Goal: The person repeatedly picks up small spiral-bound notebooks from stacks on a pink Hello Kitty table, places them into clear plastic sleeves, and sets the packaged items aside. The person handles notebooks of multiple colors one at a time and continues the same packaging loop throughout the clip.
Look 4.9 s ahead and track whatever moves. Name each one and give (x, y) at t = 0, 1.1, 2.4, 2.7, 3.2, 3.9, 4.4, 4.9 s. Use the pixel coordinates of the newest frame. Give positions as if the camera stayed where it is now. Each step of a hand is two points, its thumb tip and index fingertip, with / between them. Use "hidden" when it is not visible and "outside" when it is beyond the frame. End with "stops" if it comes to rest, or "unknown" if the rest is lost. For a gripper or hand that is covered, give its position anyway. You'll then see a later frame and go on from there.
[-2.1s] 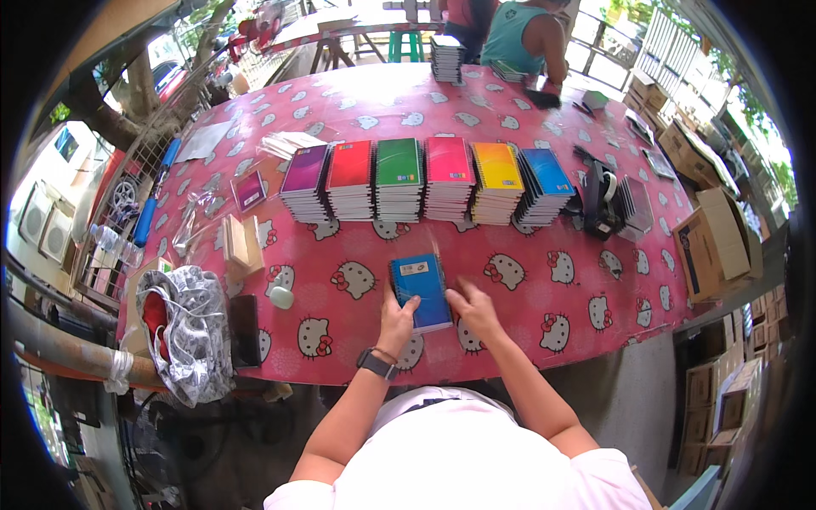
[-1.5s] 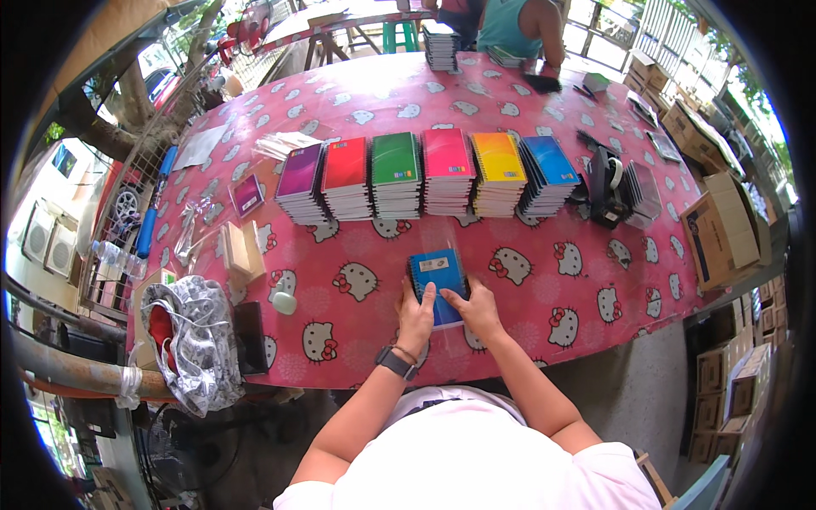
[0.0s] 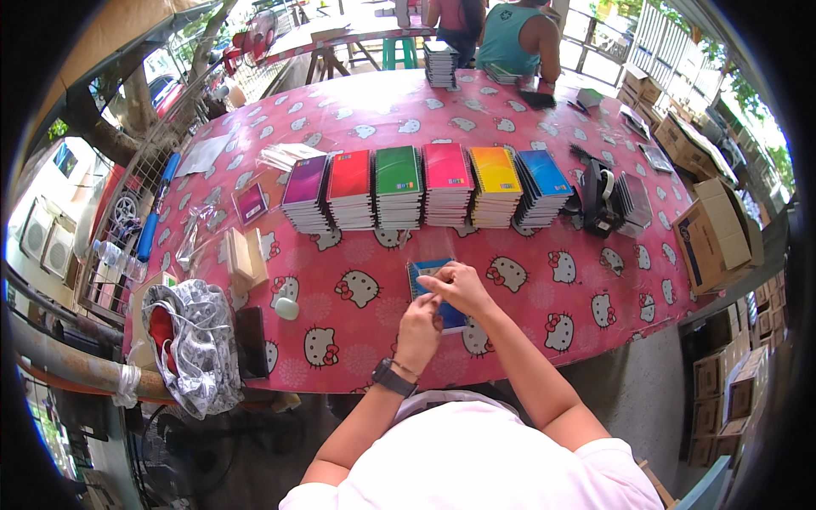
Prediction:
left hand: (437, 318)/(439, 294) (422, 310)/(417, 271) (433, 320)/(432, 276) (438, 320)/(436, 276) (441, 305)/(424, 256) (446, 319)/(420, 274) (428, 339)/(417, 293) (423, 345)/(446, 303)
right hand: (428, 282)/(434, 285) (450, 331)/(440, 270) (604, 232)/(613, 229) (542, 240)/(547, 233) (473, 298)/(483, 279) (456, 321)/(456, 271) (470, 334)/(449, 306) (463, 345)/(438, 317)

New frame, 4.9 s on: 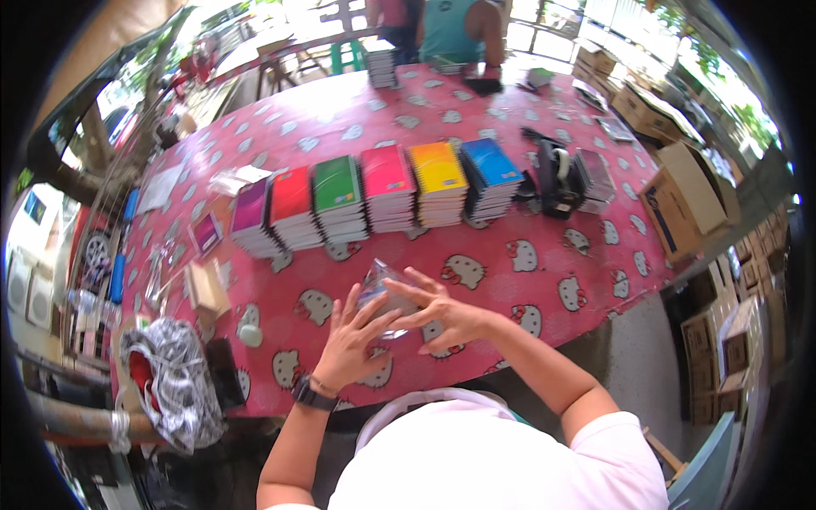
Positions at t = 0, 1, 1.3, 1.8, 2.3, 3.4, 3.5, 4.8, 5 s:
plastic-wrapped bundle of notebooks: (388, 306) (394, 312) (399, 314) (389, 308) (391, 309) (398, 323) stops
left hand: (384, 358)/(399, 314) (380, 361)/(397, 318) (384, 370)/(402, 316) (414, 333)/(410, 314) (370, 281)/(372, 267) (381, 317)/(355, 286) (381, 318)/(353, 287) (428, 355)/(404, 310) (427, 354)/(406, 307)
right hand: (423, 353)/(391, 330) (486, 213)/(485, 223) (374, 306)/(398, 290) (415, 317)/(412, 295) (401, 286)/(401, 259) (392, 312)/(394, 298) (392, 311)/(394, 299) (446, 237)/(453, 242) (389, 309)/(397, 286)

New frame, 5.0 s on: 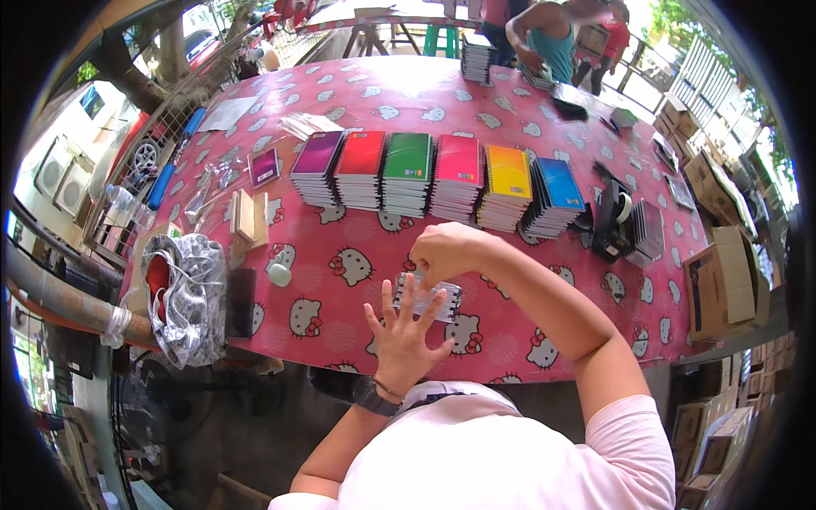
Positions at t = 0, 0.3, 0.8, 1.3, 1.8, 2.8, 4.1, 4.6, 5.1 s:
plastic-wrapped bundle of notebooks: (428, 300) (437, 298) (469, 291) (444, 298) (442, 295) (447, 295) (448, 302) (445, 295) (441, 302)
left hand: (445, 344)/(442, 292) (449, 341)/(425, 279) (454, 321)/(439, 241) (441, 298)/(419, 234) (449, 243)/(445, 235) (405, 328)/(442, 308) (412, 345)/(454, 308) (437, 292)/(433, 271) (434, 293)/(428, 263)
right hand: (425, 289)/(439, 270) (431, 285)/(437, 284) (472, 347)/(468, 331) (467, 288)/(474, 262) (496, 322)/(502, 303) (467, 340)/(447, 311) (443, 295)/(469, 288) (450, 268)/(442, 260) (446, 292)/(439, 277)

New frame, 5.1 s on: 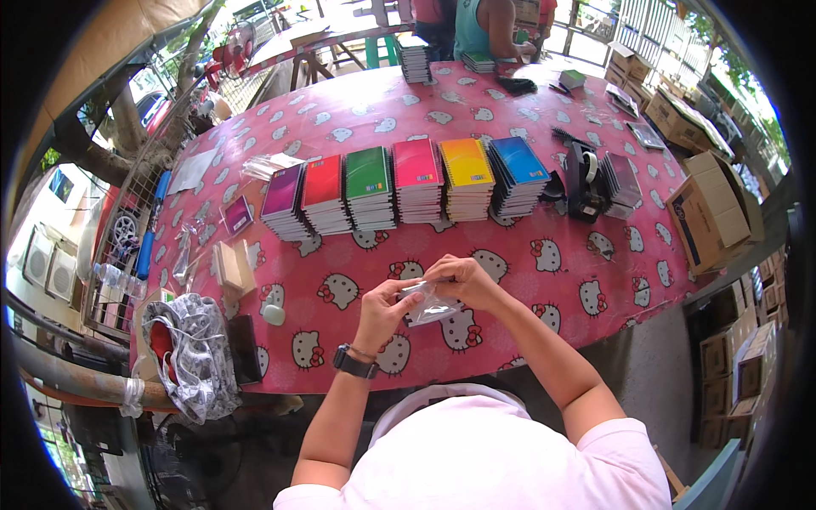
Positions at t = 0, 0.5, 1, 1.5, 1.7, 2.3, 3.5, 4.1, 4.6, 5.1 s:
plastic-wrapped bundle of notebooks: (431, 303) (431, 301) (432, 311) (432, 316) (432, 310) (441, 306) (435, 315) (489, 290) (671, 243) (642, 200)
left hand: (422, 297)/(411, 270) (439, 331)/(427, 281) (431, 322)/(435, 305) (417, 299)/(381, 266) (446, 342)/(434, 310) (453, 350)/(438, 312) (450, 346)/(455, 294) (444, 318)/(439, 260) (522, 282)/(504, 259) (487, 304)/(471, 290)
right hand: (434, 293)/(424, 281) (451, 334)/(449, 303) (440, 328)/(440, 308) (426, 299)/(430, 293) (425, 296)/(429, 295) (597, 194)/(600, 197) (430, 303)/(440, 286) (465, 290)/(457, 282) (668, 262)/(663, 265) (636, 211)/(647, 217)

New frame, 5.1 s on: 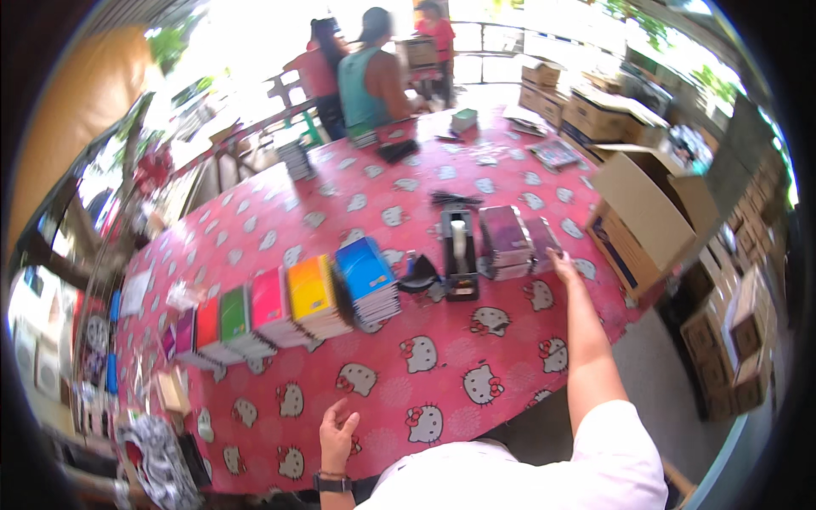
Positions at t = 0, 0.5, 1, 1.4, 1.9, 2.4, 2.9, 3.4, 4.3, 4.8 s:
plastic-wrapped bundle of notebooks: (542, 242) (495, 278) stops
clear plastic sheet: hidden (133, 377) (133, 377) (132, 372) (230, 415) (288, 426) (317, 427) (316, 407) (298, 410) (311, 411)
purple spiral notebook: (186, 330) (186, 330) (186, 330) (186, 330) (186, 330) (186, 330) (186, 330) (186, 330) (177, 338) (336, 409)
left hand: (359, 416)/(347, 401) (303, 449)/(296, 439) (258, 478)/(262, 474) (258, 480)/(259, 476) (218, 428)/(213, 423) (289, 445)/(288, 447) (287, 441)/(275, 431) (286, 415)/(277, 403) (315, 418)/(311, 407) (325, 413)/(327, 403)
right hand: (545, 251)/(563, 249) (273, 366)/(264, 367) (180, 370)/(170, 363) (155, 349)/(155, 349) (308, 403)/(291, 408) (325, 398)/(308, 386) (334, 433)/(320, 407) (346, 424)/(327, 402) (189, 328)/(181, 322) (259, 376)/(251, 368)

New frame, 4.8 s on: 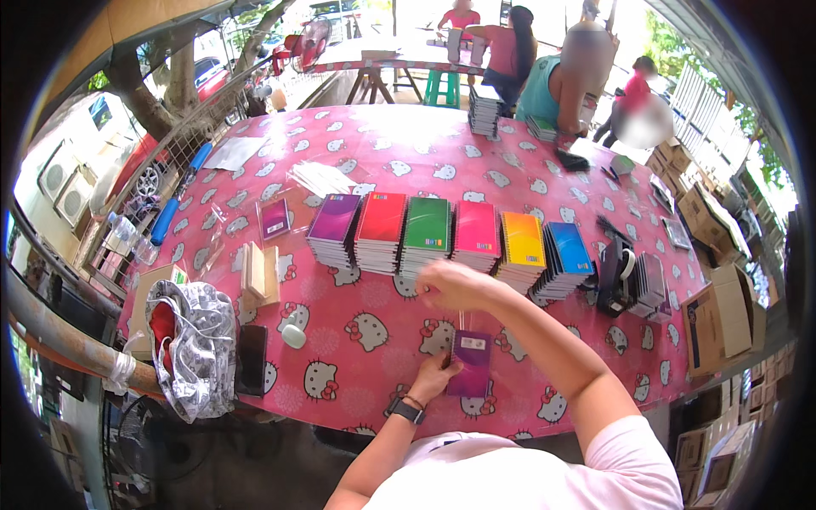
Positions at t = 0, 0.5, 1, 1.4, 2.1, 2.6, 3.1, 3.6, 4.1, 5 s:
clear plastic sheet: (462, 357) (444, 358) (450, 360) hidden hidden (439, 355) (443, 358) stops
purple spiral notebook: (471, 363) (467, 360) (450, 352) (455, 350) (455, 350) hidden hidden hidden hidden hidden
red spiral notebook: (381, 217) (380, 229) (473, 361) (479, 360) (480, 361) (487, 364) (493, 363) (487, 371) (491, 363) (491, 370)
green spiral notebook: (427, 223) (427, 223) (427, 223) (433, 221) (450, 234) (463, 357) (468, 358) (461, 359) (486, 355) hidden
pink spiral notebook: (477, 228) (477, 228) (477, 228) (477, 228) (477, 228) (477, 228) (483, 219) (500, 327) (460, 349) (463, 386)
yellow spiral notebook: (524, 238) (524, 238) (524, 238) (524, 238) (524, 238) (524, 238) (524, 238) (524, 238) (532, 241) (465, 353)
left hand: (462, 363)/(462, 354) (458, 362)/(454, 351) (459, 361)/(451, 353) (467, 360)/(455, 353) (462, 355)/(457, 352) (458, 353)/(451, 348) (457, 353)/(456, 349) (434, 337)/(450, 348) (458, 353)/(454, 346) (457, 355)/(455, 349)
right hand: (431, 299)/(422, 287) (398, 229)/(398, 223) (455, 277)/(456, 264) (430, 218)/(448, 196) (459, 221)/(455, 202) (492, 295)/(492, 283) (491, 203)/(497, 185) (513, 346)/(507, 336) (521, 264)/(522, 251) (587, 250)/(601, 249)

